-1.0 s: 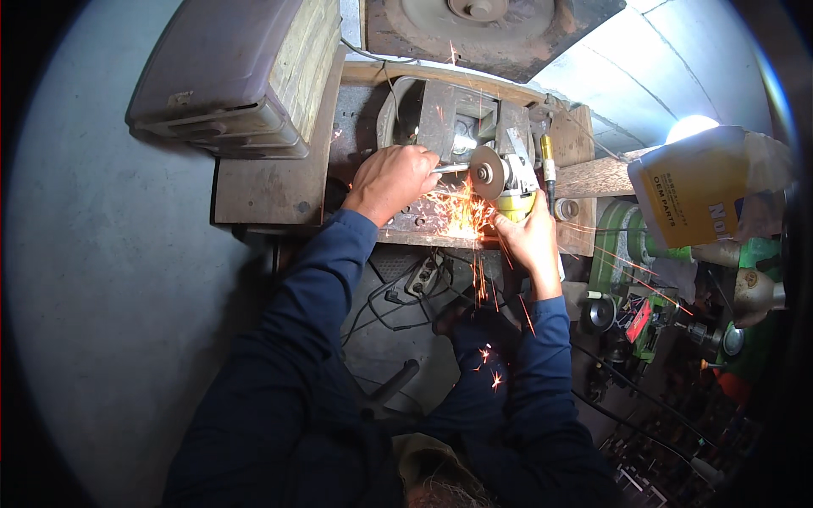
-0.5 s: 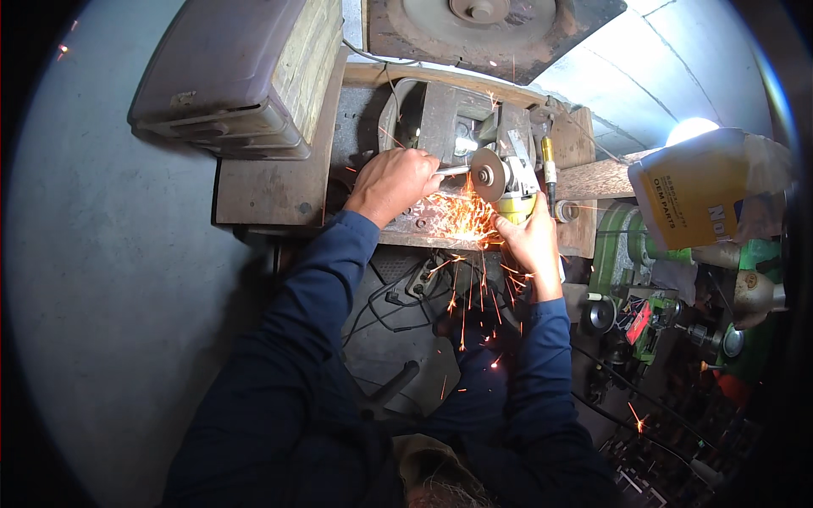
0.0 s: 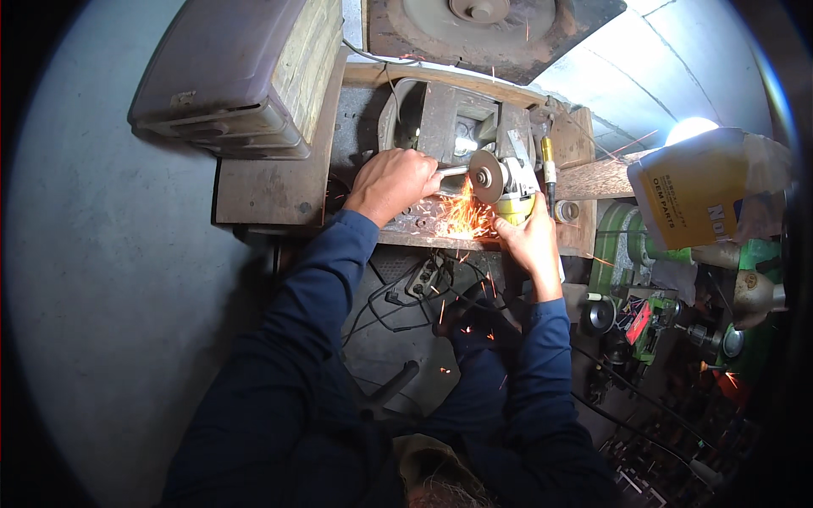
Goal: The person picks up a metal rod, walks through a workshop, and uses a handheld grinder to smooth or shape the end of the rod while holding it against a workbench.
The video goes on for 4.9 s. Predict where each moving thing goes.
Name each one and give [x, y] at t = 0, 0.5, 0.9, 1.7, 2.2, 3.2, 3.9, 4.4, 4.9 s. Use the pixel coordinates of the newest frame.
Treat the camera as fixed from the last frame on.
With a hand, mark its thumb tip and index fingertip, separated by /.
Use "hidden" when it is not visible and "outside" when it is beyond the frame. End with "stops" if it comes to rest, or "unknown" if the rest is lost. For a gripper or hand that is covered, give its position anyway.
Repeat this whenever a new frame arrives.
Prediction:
yellow angle grinder: [511, 194] [515, 193] [513, 192] [511, 193] [511, 192] [513, 195] [513, 199] [532, 195] [544, 202]
metal rod: [441, 174] [440, 172] [440, 172] [440, 173] [440, 175] [442, 174] [443, 175] [438, 164] [433, 140]
left hand: [437, 176]/[421, 176] [432, 179]/[426, 169] [433, 179]/[427, 170] [435, 179]/[428, 171] [438, 181]/[429, 173] [441, 178]/[427, 176] [442, 176]/[423, 178] [431, 172]/[424, 163] [411, 142]/[407, 136]
right hand: [498, 218]/[524, 199] [502, 217]/[532, 194] [499, 217]/[528, 197] [500, 218]/[526, 197] [499, 218]/[524, 196] [501, 221]/[526, 201] [500, 225]/[527, 204] [515, 216]/[541, 201] [524, 221]/[553, 203]

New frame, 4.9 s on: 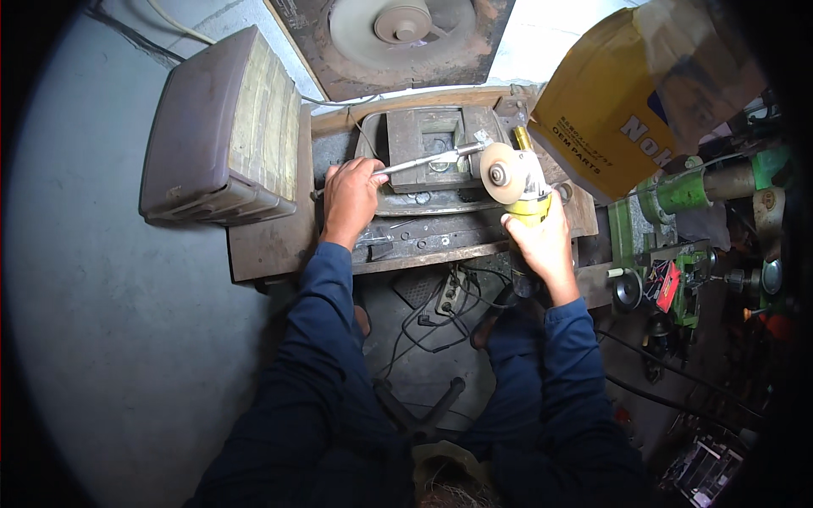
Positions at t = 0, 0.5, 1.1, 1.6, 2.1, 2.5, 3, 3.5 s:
yellow angle grinder: [525, 193] [518, 200] [506, 196] stops
metal rod: [404, 166] [402, 170] [413, 181] [423, 187] [427, 186] stops
left hand: [384, 174]/[380, 169] [385, 173]/[383, 168] [413, 184]/[407, 177] [422, 192]/[416, 184] stops
right hand: [508, 217]/[536, 190] [502, 223]/[529, 197] [496, 222]/[522, 194] stops

